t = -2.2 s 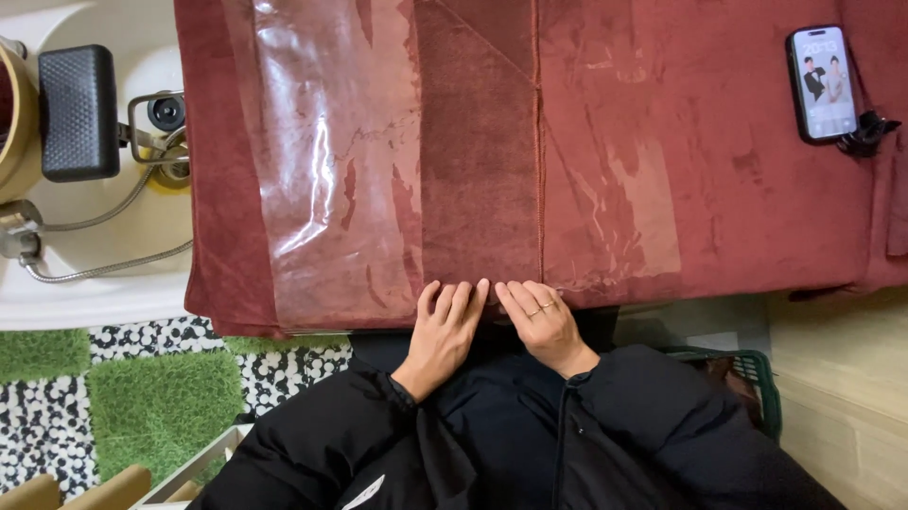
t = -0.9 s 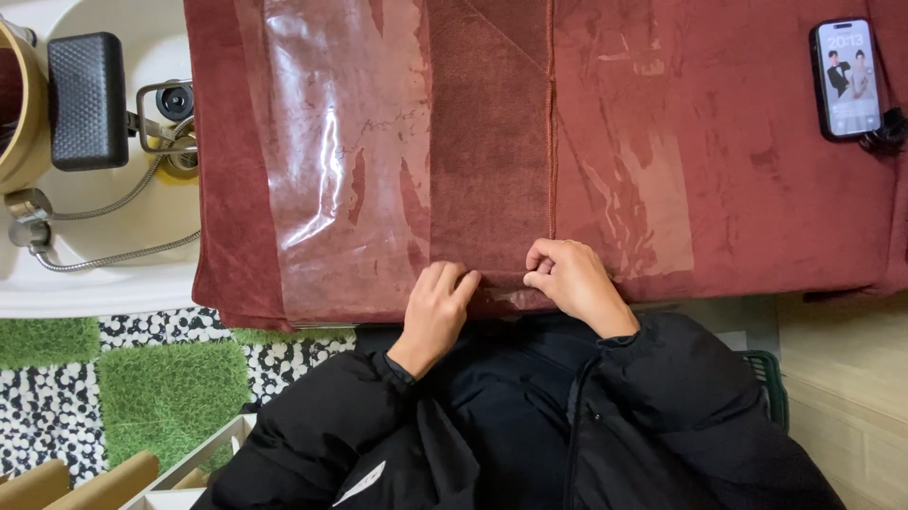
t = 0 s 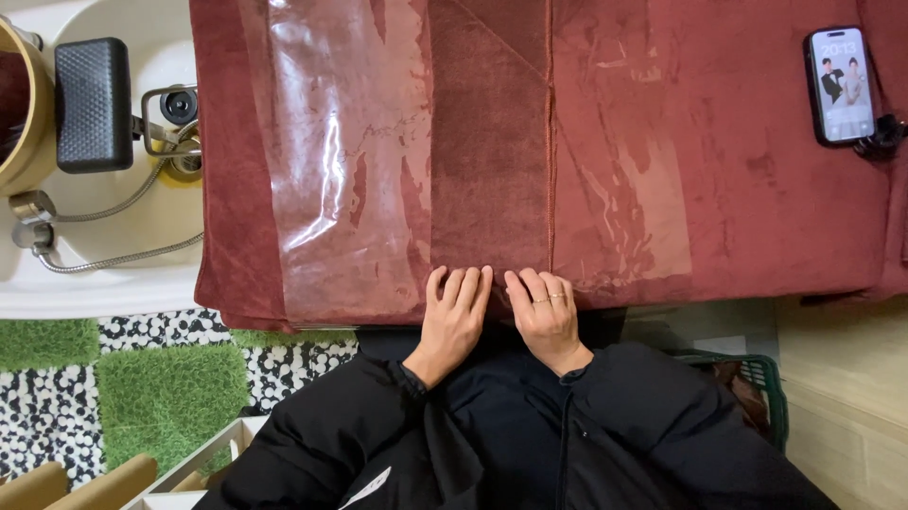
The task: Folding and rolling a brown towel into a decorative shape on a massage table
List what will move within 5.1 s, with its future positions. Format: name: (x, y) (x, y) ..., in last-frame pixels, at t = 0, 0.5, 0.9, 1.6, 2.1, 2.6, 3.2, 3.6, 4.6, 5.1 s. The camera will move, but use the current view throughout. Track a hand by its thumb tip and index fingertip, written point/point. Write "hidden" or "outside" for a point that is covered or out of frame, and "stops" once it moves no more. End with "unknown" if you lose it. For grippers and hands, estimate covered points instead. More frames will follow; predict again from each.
brown towel: (491, 144) (491, 142) (492, 138) (491, 135) (488, 126) (487, 121) (491, 110) (491, 108) (489, 108) (486, 102)
left hand: (483, 291)/(489, 273) (462, 270)/(477, 267) (462, 269)/(468, 265) (462, 244)/(462, 247) (467, 278)/(472, 264) (474, 290)/(474, 261) (479, 266)/(483, 252) (475, 259)/(477, 253) (476, 256)/(476, 246) (472, 250)/(472, 231)
right hand: (509, 286)/(509, 275) (513, 273)/(513, 267) (519, 254)/(518, 258) (525, 237)/(522, 238) (503, 257)/(521, 256) (521, 273)/(521, 263) (528, 268)/(523, 258) (534, 260)/(527, 250) (535, 249)/(532, 251) (533, 248)/(530, 234)

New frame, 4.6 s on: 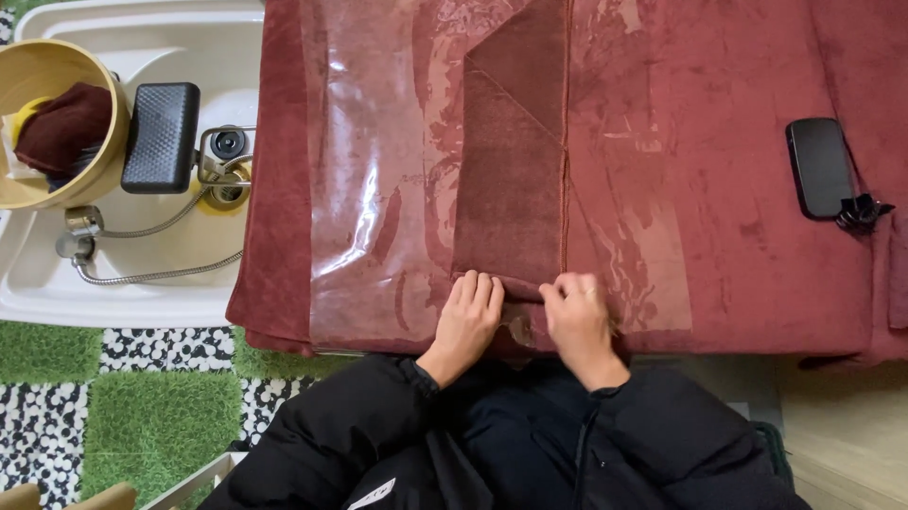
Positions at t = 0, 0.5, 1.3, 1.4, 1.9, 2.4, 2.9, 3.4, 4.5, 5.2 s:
left hand: (494, 293)/(494, 284) (490, 286)/(492, 269) (466, 283)/(473, 271) (463, 285)/(470, 273) (461, 278)/(462, 269) (459, 272)/(457, 270) (461, 283)/(463, 270) (464, 292)/(464, 284) stops
right hand: (548, 291)/(545, 292) (547, 289)/(544, 277) (550, 279)/(550, 275) (549, 284)/(553, 279) (560, 284)/(559, 273) (557, 273)/(557, 271) (562, 282)/(555, 268) (565, 296)/(562, 290) (564, 282)/(568, 282) (567, 298)/(565, 284)

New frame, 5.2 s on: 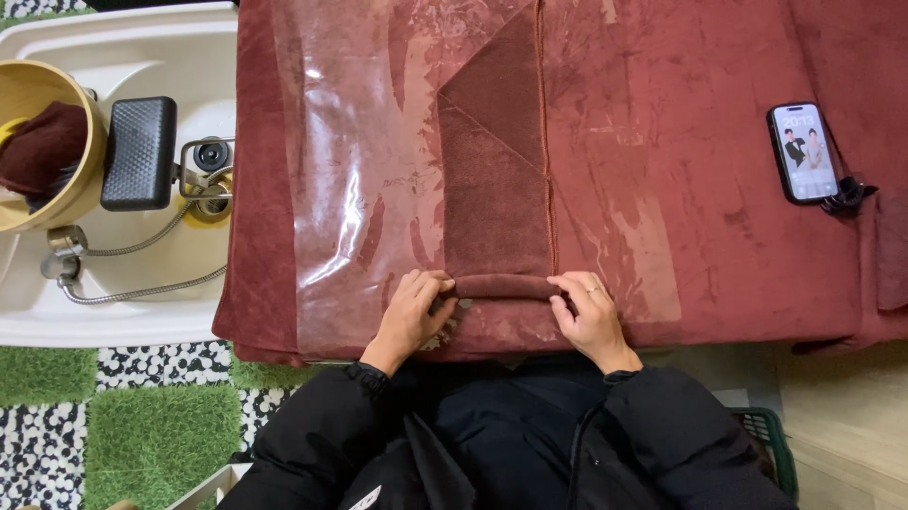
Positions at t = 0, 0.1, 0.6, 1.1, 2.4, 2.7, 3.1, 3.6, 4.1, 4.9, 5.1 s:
brown towel: (495, 176) (496, 177) (497, 182) (498, 188) (499, 195) (500, 195) (502, 203) stops
left hand: (455, 299)/(453, 288) (454, 297)/(454, 284) (457, 302)/(454, 285) (457, 286)/(449, 279) (459, 315)/(462, 289) (459, 297)/(457, 284) (461, 292)/(451, 293) (458, 267)/(450, 263) (459, 303)/(460, 298) (464, 297)/(457, 286) (462, 275)/(451, 271)
right hand: (553, 293)/(551, 280) (553, 290)/(550, 277) (553, 300)/(553, 286) (556, 279)/(571, 293) (548, 308)/(550, 291) (547, 305)/(551, 291) (551, 294)/(562, 307) (558, 276)/(562, 274) (546, 317)/(549, 300) (554, 305)/(553, 295) (557, 279)/(563, 289)

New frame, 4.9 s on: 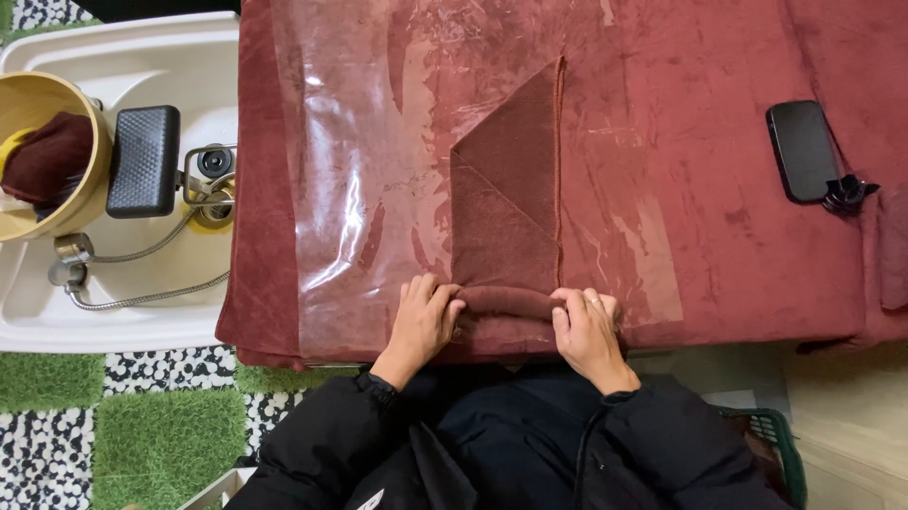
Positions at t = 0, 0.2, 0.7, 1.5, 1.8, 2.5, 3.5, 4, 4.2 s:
brown towel: (506, 213) (506, 209) (506, 208) (511, 217) (512, 216) (513, 205) (523, 155) (505, 129) (508, 112)
left hand: (464, 301)/(457, 290) (462, 279)/(452, 275) (451, 258)/(448, 259) (503, 310)/(504, 279) (519, 309)/(502, 264) (520, 307)/(508, 258) (534, 149)/(520, 94) (405, 171)/(402, 144) (416, 272)/(416, 244)
right hand: (554, 308)/(554, 298) (558, 281)/(563, 292) (547, 278)/(551, 272) (546, 307)/(546, 289) (550, 281)/(560, 275) (500, 293)/(511, 239) (509, 189)/(525, 139) (488, 123)/(514, 81) (491, 80)/(513, 37)

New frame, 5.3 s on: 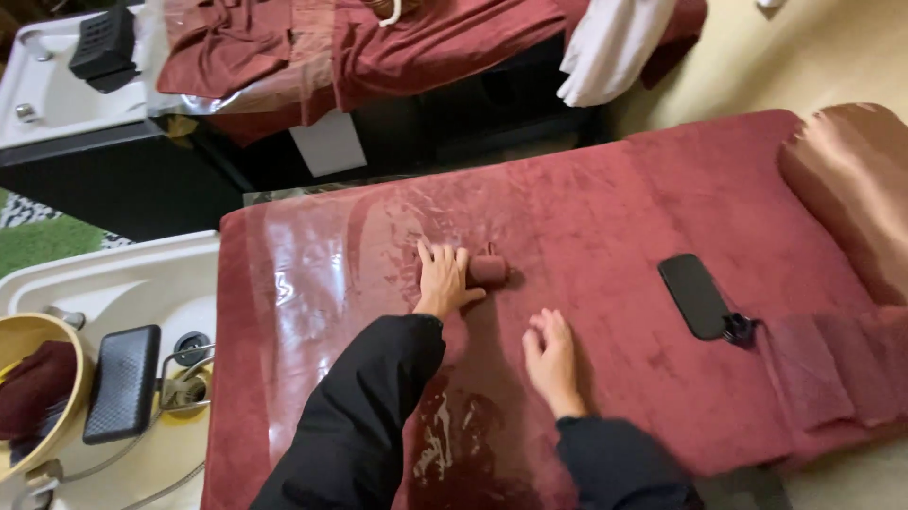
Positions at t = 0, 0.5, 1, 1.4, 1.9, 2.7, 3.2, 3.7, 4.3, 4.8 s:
brown towel: (475, 268) (480, 314) (448, 449) (438, 461) (432, 476) outside (434, 464) (423, 488) (428, 499) (430, 502)
left hand: (483, 301)/(458, 252) (486, 339)/(464, 311) (455, 479)/(450, 467) (448, 488)/(448, 443) (451, 506)/(435, 448) outside/(429, 502) (402, 463)/(420, 431) outside/(433, 446) outside/(440, 458) outside/(442, 462)
right hand: (530, 330)/(534, 316) (512, 370)/(526, 338) (442, 461)/(439, 407) (433, 467)/(437, 425) (451, 477)/(448, 460) (462, 509)/(468, 509) (460, 470)/(473, 470) outside outside outside

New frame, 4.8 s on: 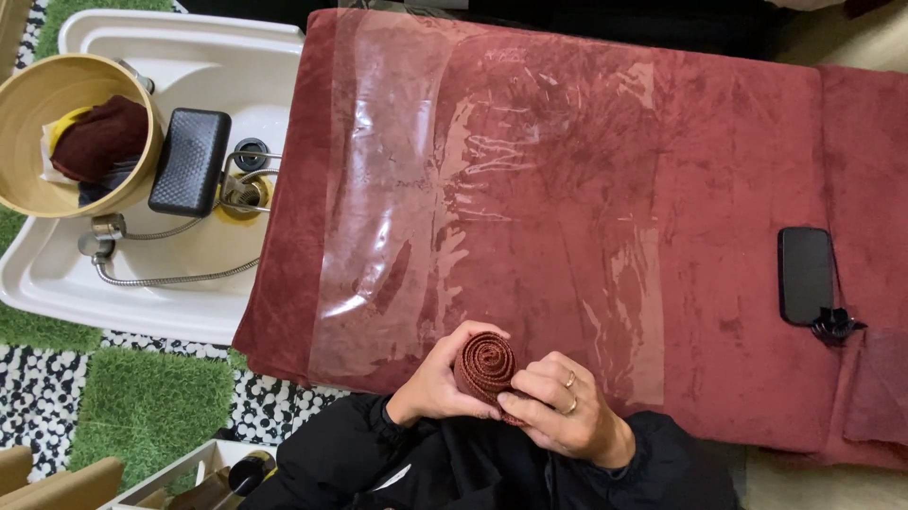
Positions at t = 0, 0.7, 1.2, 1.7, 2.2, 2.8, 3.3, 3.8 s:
brown towel: (485, 368) (490, 365) (494, 362) (492, 353) (499, 359) (506, 394) (492, 398) (490, 401)
left hand: (502, 421)/(504, 338) (507, 411)/(504, 333) (513, 408)/(506, 333) (520, 391)/(502, 332) (523, 394)/(501, 338) (504, 408)/(522, 366) (484, 405)/(491, 385) (480, 410)/(479, 383)
right hand: (504, 405)/(506, 395) (508, 399)/(509, 392) (511, 395)/(517, 391) (526, 382)/(531, 380) (529, 376)/(533, 374) (521, 390)/(529, 391) (507, 386)/(512, 385) (506, 400)/(510, 398)

